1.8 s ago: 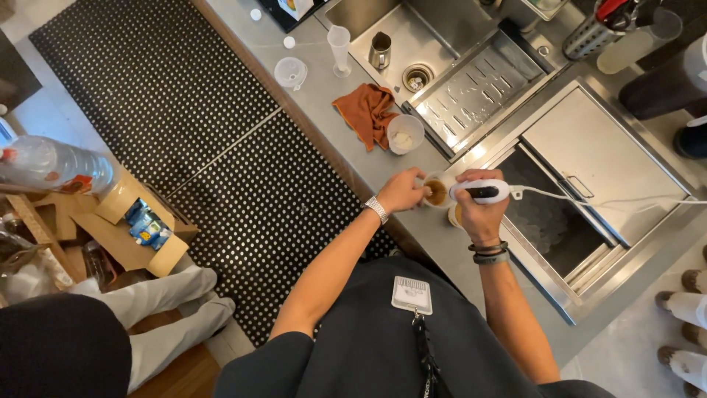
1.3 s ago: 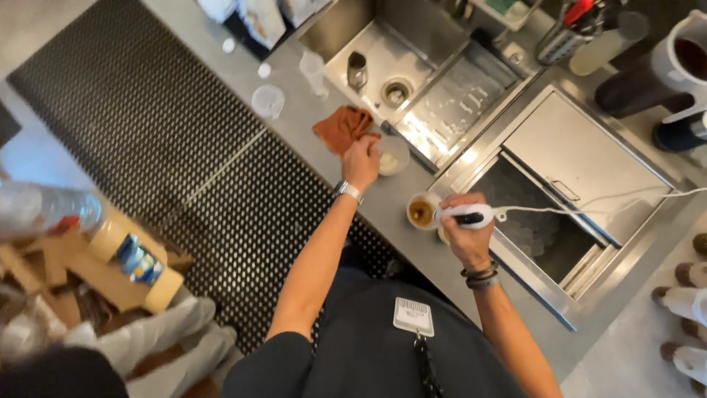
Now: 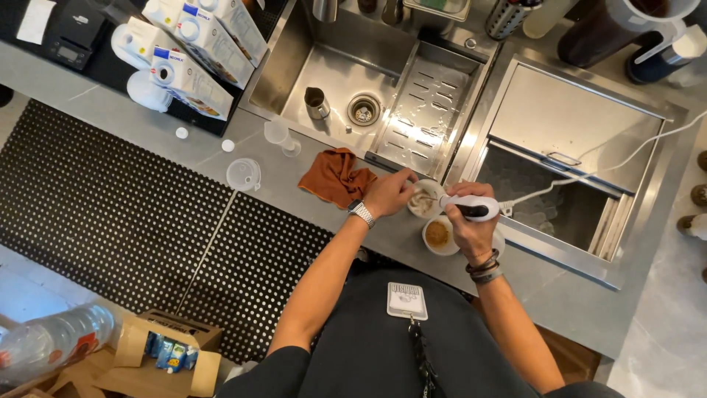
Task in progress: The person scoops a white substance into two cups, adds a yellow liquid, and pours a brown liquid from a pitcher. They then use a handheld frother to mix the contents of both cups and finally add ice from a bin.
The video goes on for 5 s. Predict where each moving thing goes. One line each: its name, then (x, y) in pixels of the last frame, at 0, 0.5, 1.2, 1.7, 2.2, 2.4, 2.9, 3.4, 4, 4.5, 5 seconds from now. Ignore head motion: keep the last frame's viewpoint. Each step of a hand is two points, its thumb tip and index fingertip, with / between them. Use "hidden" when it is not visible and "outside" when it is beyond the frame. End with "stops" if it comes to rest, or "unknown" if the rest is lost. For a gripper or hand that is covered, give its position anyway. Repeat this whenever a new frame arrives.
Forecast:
white handheld frother: (472, 208) (464, 214) (467, 210) (462, 203) (460, 201) (463, 200) (464, 207) (521, 201) outside hidden hidden
translucent plastic cup: (441, 235) (441, 235) (441, 235) (441, 235) (441, 235) (441, 235) (441, 235) (441, 235) (441, 235) (435, 228) (414, 221)
metal ice scoop: hidden hidden hidden hidden hidden hidden hidden hidden (489, 197) (489, 197) (475, 203)
left hand: (412, 190)/(415, 182) (401, 194)/(404, 183) (397, 192)/(399, 185) (411, 188)/(410, 179) (411, 189)/(410, 172) (414, 178)/(415, 167) (415, 190)/(411, 178) (373, 203)/(365, 201) (389, 257)/(386, 256) (447, 245)/(415, 218) (441, 256)/(417, 244)
right hand: (443, 201)/(458, 196) (435, 204)/(451, 199) (442, 200)/(459, 196) (433, 196)/(448, 191) (436, 199)/(447, 191) (439, 197)/(452, 192) (440, 199)/(455, 195) (579, 211)/(515, 188) outside outside (483, 199)/(494, 202)

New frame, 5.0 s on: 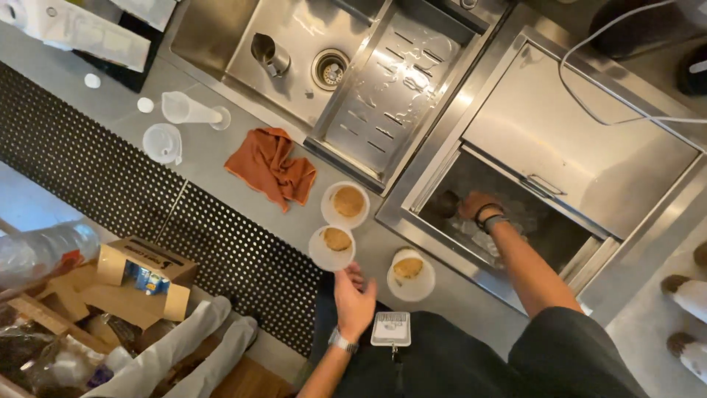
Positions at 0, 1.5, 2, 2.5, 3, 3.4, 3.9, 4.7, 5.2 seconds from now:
translucent plastic cup: (333, 247) (333, 247) (333, 247) (333, 247) (333, 247) (333, 247) (333, 247) (447, 263) (452, 238)
translucent plastic cup: (411, 275) (495, 206) (528, 210) (389, 213) (279, 216) (279, 229) (292, 210) stops
metal ice scoop: (445, 205) (570, 240) (590, 247) (476, 217) (463, 210) (453, 205) (498, 225) (518, 290) (536, 256)
left hand: (374, 275)/(350, 257) (483, 206)/(489, 177) (518, 223)/(526, 182) (423, 232)/(378, 178) (307, 210)/(263, 203) (315, 224)/(273, 219) (315, 228)/(278, 207) (457, 271)/(439, 232) (464, 251)/(440, 213)
right hand: (455, 201)/(469, 204) (618, 252)/(632, 262) (634, 262)/(640, 275) (493, 226)/(500, 233) (443, 180)/(448, 188) (472, 207)/(474, 207) (529, 233)/(526, 251) (557, 284)/(584, 314) (594, 270)/(605, 292)

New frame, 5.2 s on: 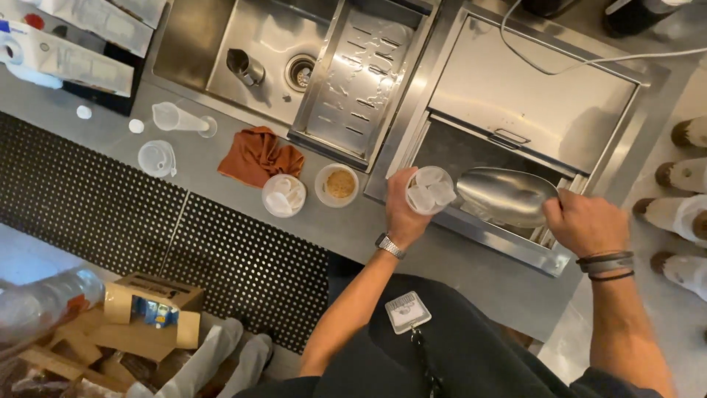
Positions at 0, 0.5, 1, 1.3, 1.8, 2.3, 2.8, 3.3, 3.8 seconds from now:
translucent plastic cup: (428, 190) (439, 174) (462, 167) (433, 178) (321, 233) (313, 230) stops
translucent plastic cup: (337, 185) (337, 185) (337, 185) (337, 185) (337, 185) (337, 185) (397, 169) (490, 160) (495, 153)
metal ice scoop: (506, 197) (512, 162) (519, 156) (528, 172) (467, 178) (436, 182) (509, 177) (553, 168) (566, 170)
left hand: (443, 203)/(415, 172) (446, 186)/(429, 157) (467, 188)/(457, 147) (445, 189)/(425, 155) (344, 226)/(307, 226) (373, 194)/(323, 198) (415, 169)/(377, 152) (490, 179)/(487, 142) (499, 174)/(493, 135)
right hand: (557, 198)/(571, 217) (560, 143)/(578, 157) (559, 121)/(548, 117) (567, 153)/(574, 164) (445, 169)/(451, 174) (454, 175)/(453, 180) (550, 172)/(561, 185) (600, 158)/(610, 173) (621, 169)/(627, 189)

